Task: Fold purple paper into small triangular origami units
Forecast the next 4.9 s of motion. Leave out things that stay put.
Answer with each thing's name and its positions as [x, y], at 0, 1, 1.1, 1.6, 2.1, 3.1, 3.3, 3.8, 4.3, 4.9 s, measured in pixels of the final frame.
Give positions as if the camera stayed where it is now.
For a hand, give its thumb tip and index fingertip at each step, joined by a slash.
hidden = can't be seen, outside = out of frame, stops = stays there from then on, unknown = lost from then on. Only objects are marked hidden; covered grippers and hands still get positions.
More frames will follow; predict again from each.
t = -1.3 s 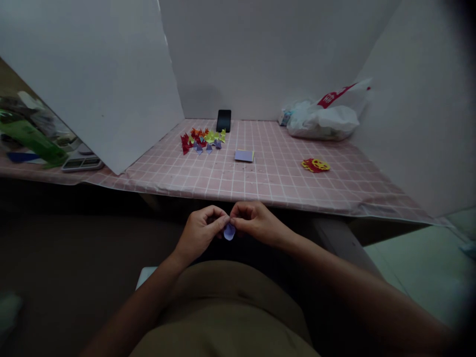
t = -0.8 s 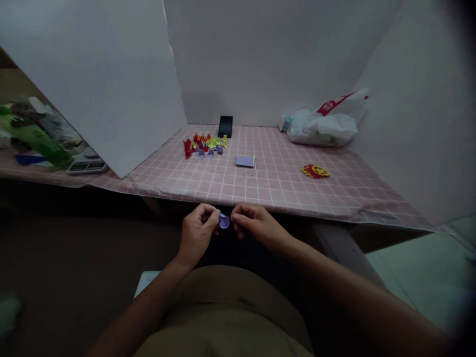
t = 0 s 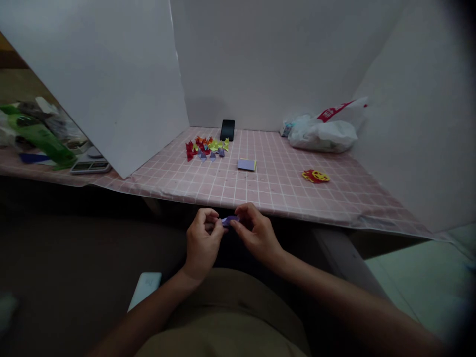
small folded purple paper: [228, 221] [230, 225] [231, 225] [226, 220] [228, 219] [229, 223] [229, 225] [227, 230] stops
left hand: [220, 220]/[217, 217] [223, 223]/[224, 222] [224, 223]/[224, 221] [224, 220]/[218, 218] [229, 224]/[223, 221] [232, 230]/[229, 228] [229, 224]/[225, 221] [228, 223]/[228, 223] stops
right hand: [232, 222]/[235, 217] [241, 224]/[235, 225] [241, 223]/[236, 224] [233, 218]/[233, 215] [231, 221]/[234, 219] [229, 227]/[233, 224] [228, 227]/[233, 224] [225, 228]/[229, 227] [228, 222]/[231, 230] [226, 225]/[229, 230]

